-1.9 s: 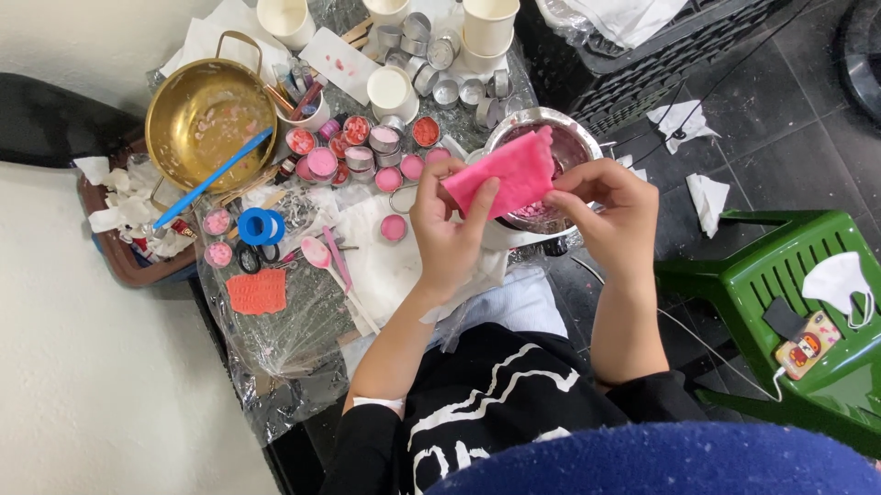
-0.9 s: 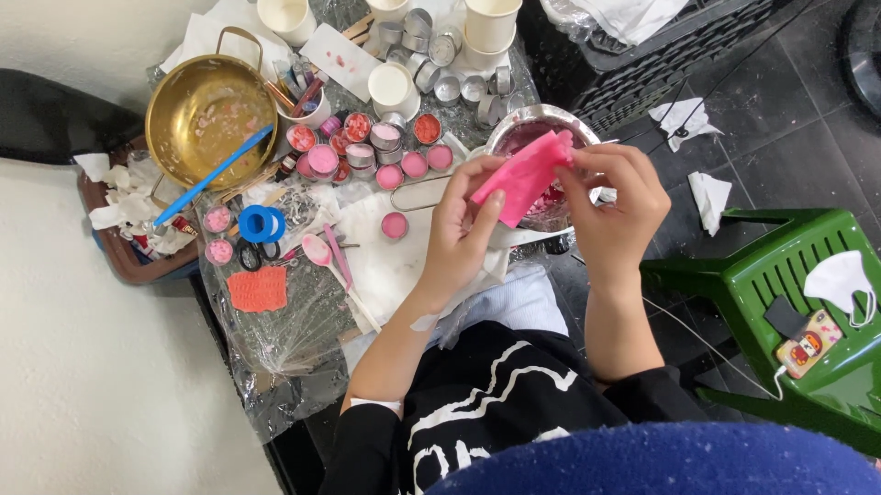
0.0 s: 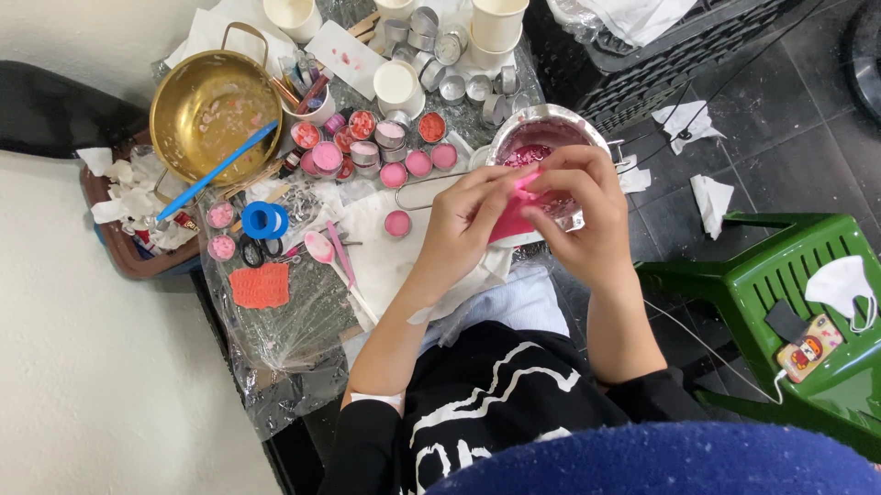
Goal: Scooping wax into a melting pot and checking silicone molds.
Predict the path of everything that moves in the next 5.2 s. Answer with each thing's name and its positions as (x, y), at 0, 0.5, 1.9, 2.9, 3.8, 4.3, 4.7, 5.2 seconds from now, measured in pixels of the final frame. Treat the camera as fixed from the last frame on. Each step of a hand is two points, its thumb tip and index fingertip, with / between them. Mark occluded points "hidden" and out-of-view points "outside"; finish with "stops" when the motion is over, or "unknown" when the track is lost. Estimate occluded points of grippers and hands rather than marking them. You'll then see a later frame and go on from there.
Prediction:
bright pink silicone alphabet mold: (515, 206) (516, 196) (519, 159) (456, 146) (332, 240) (339, 237) stops
pale pink embossed wax sheet: (543, 183) (540, 192) (553, 178) (584, 158) (548, 165) (499, 211) (496, 215) (485, 218)
left hand: (511, 187)/(533, 170) (495, 165)/(507, 173) (515, 193)/(521, 166) (400, 154)/(415, 133) (306, 229)/(303, 213) (468, 232)/(459, 204) (457, 232)/(442, 216) (447, 218)/(442, 216)
right hand: (528, 197)/(539, 183) (540, 201)/(552, 190) (553, 177)/(567, 156) (613, 154)/(615, 142) (588, 166)/(568, 131) (527, 202)/(502, 186) (538, 195)/(510, 195) (513, 221)/(507, 188)

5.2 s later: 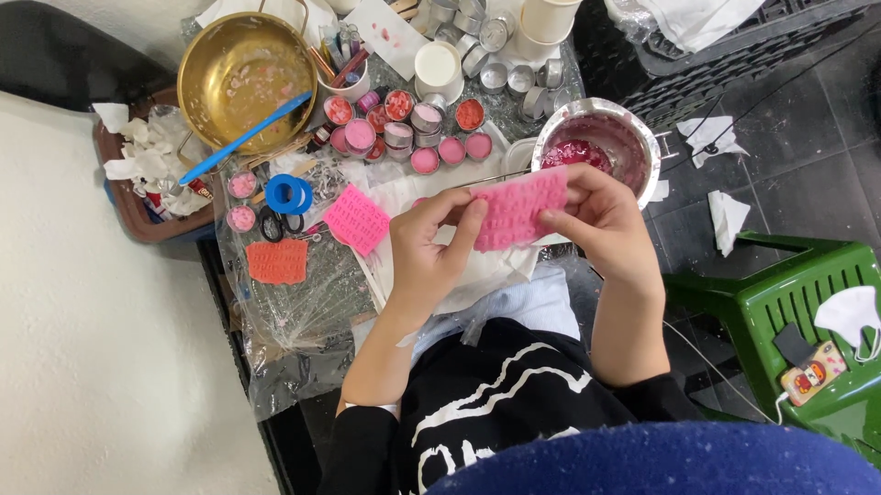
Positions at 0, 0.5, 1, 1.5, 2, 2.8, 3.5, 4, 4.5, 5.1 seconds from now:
bright pink silicone alphabet mold: (357, 220) (357, 220) (357, 220) (357, 220) (357, 220) (357, 220) (357, 220) (357, 213) (356, 220) (464, 192)
pale pink embossed wax sheet: (519, 209) (516, 209) (516, 206) (511, 210) (500, 211) (292, 287) (269, 287) (285, 293) stops
left hand: (482, 205)/(476, 203) (498, 217)/(488, 186) (465, 203)/(476, 187) (492, 219)/(482, 191) (458, 220)/(456, 186) (281, 305)/(262, 287) (343, 278)/(322, 265) (380, 230)/(316, 185) (361, 234)/(327, 190) (465, 204)/(467, 165)
right hand: (545, 216)/(543, 182) (542, 217)/(540, 187) (553, 206)/(546, 182) (557, 202)/(554, 188) (546, 194)/(538, 188) (644, 124)/(623, 125) (573, 136)/(554, 115) (571, 152)/(561, 109) (476, 200)/(462, 181) (493, 202)/(498, 186)

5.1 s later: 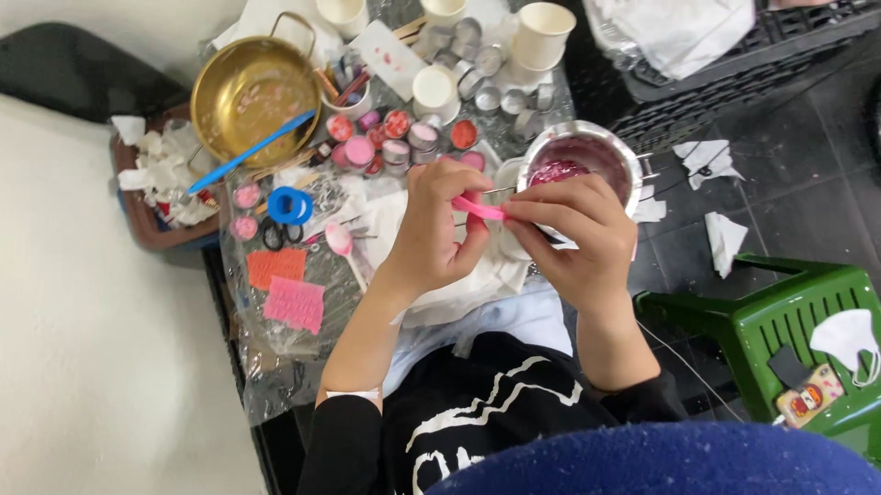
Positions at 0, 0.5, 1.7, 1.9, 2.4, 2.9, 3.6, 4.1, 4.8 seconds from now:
bright pink silicone alphabet mold: (478, 208) (523, 199) (548, 193) (546, 189) (551, 186) (535, 179) (548, 184) (561, 191) (538, 177)
left hand: (479, 219)/(483, 181) (520, 209)/(533, 172) (535, 204)/(552, 168) (535, 203)/(548, 166) (531, 207)/(551, 169) (524, 188)/(518, 152) (535, 192)/(526, 146) (534, 189)/(536, 151) (501, 176)/(511, 160)
right hand: (506, 218)/(513, 203) (562, 198)/(574, 192) (576, 204)/(586, 194) (620, 188)/(616, 174) (572, 201)/(583, 188) (627, 181)/(613, 159) (599, 174)/(605, 160) (618, 174)/(629, 165) (616, 169)/(616, 151)

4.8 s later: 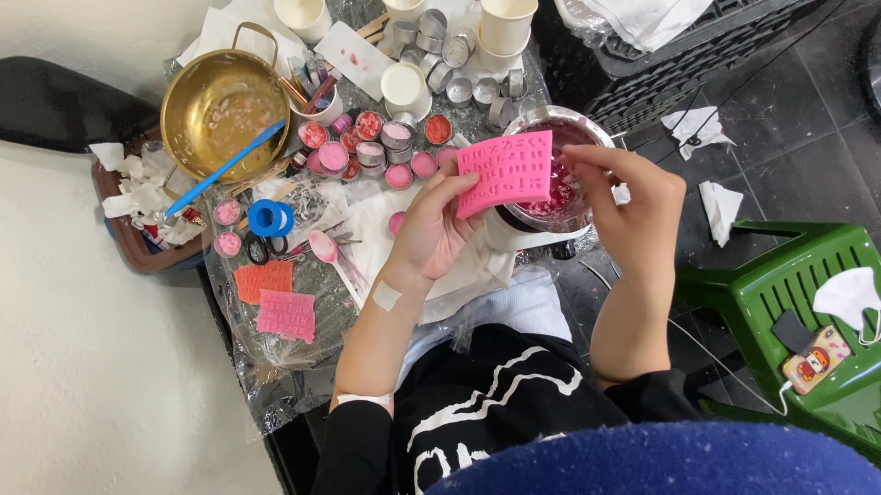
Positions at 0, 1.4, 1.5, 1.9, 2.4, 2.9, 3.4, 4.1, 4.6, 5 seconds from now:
bright pink silicone alphabet mold: (505, 173) (482, 189) (461, 192) (245, 300) (296, 300) (289, 294) stops
pink tealight candle in metal tin: (398, 223) (398, 223) (398, 223) (398, 223) (398, 223) (398, 223) (375, 209) (333, 123) (335, 126) (344, 120)
left hand: (466, 177)/(475, 159) (445, 190)/(451, 155) (426, 195)/(420, 158) (222, 312)/(193, 292) (280, 303)/(259, 284) (376, 259)/(345, 230) (387, 227)/(369, 195) (340, 139)/(319, 108) (344, 143)/(328, 119) (490, 214)/(499, 183)
right hand: (577, 160)/(573, 142) (572, 173)/(552, 164) (574, 177)/(554, 183) (590, 167)/(559, 122) (580, 148)/(553, 117) (564, 160)/(540, 131) (549, 165)/(530, 157) (577, 164)/(552, 140) (558, 164)/(548, 155) (587, 183)/(590, 140)

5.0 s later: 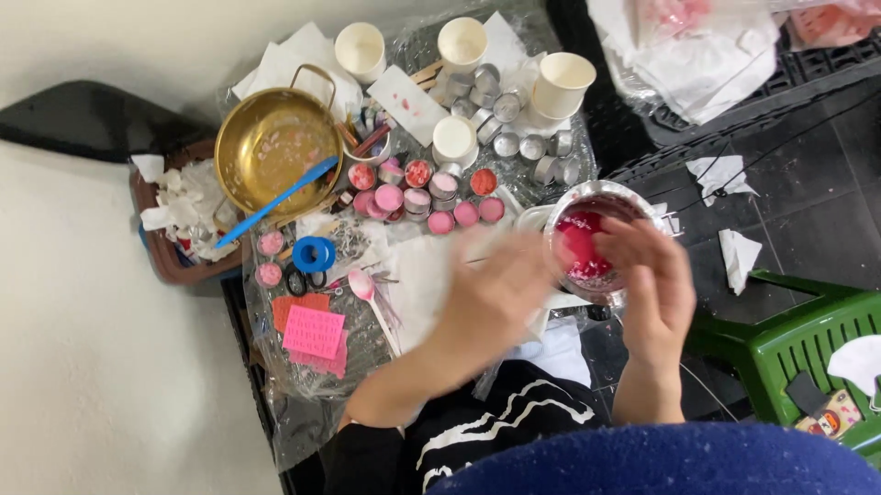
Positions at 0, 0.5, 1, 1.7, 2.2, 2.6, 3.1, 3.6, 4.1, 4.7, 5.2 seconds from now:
clear zip bag of pink wax flakes: (681, 16) (681, 16) (681, 16) (722, 24) (752, 3) (462, 107) (316, 239) (292, 238) (302, 239) (375, 250) (412, 249)
long white plastic spoon: (381, 319) (381, 319) (381, 319) (381, 319) (381, 319) (381, 319) (381, 319) (377, 327) (586, 289) (577, 275) (488, 281)
left hand: (540, 281)/(553, 254) (656, 301)/(645, 213) (602, 180)/(605, 135) (649, 105)/(659, 80) (626, 18)/(643, 55) (350, 166)/(385, 127) (228, 336)/(248, 293) (216, 349)/(232, 307) (220, 348)/(236, 303) (259, 341)/(275, 297) (304, 336)/(351, 300)
right hand: (642, 263)/(648, 220) (737, 272)/(672, 212) (785, 169)/(759, 128) (773, 34)/(766, 30) (820, 7)/outside (533, 173)/(502, 158) (456, 296)/(424, 265) (399, 339)/(379, 338) (638, 302)/(684, 312) (626, 281)/(661, 272) (535, 292)/(536, 274)

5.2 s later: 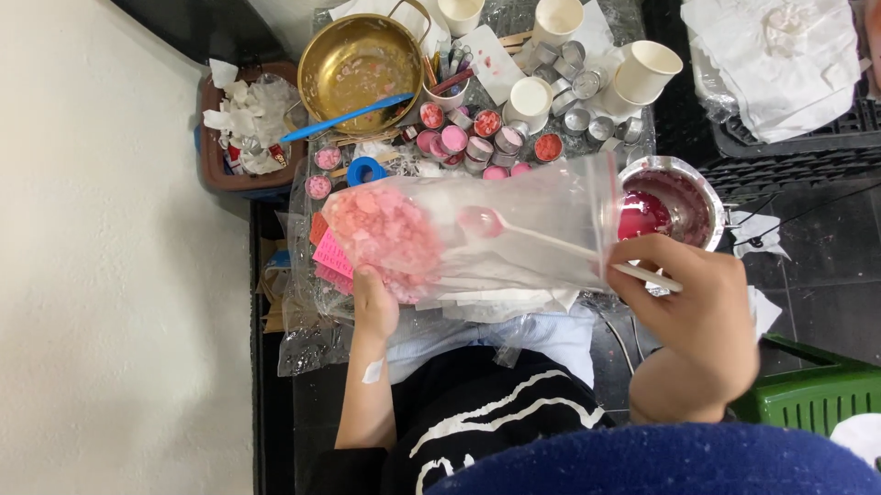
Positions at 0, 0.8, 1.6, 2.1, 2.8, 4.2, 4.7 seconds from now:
clear zip bag of pink wax flakes: (461, 231) (486, 233) (523, 204) (506, 181) (477, 176) (548, 232) (546, 234)
long white plastic spoon: (567, 247) (528, 254) (639, 231) (713, 251) (748, 251) (625, 215) (571, 253)
left hand: (361, 267)/(405, 252) (406, 276)/(429, 244) (434, 219)/(439, 195) (418, 192)/(420, 166) (393, 191)/(403, 172) (446, 236)/(462, 219) (449, 238)/(459, 215)
right hand: (608, 269)/(616, 250) (557, 265)/(560, 262) (702, 246)/(713, 247) (782, 270)/(792, 277) (799, 275)/(805, 270) (671, 239)/(673, 226) (611, 256)/(606, 253)

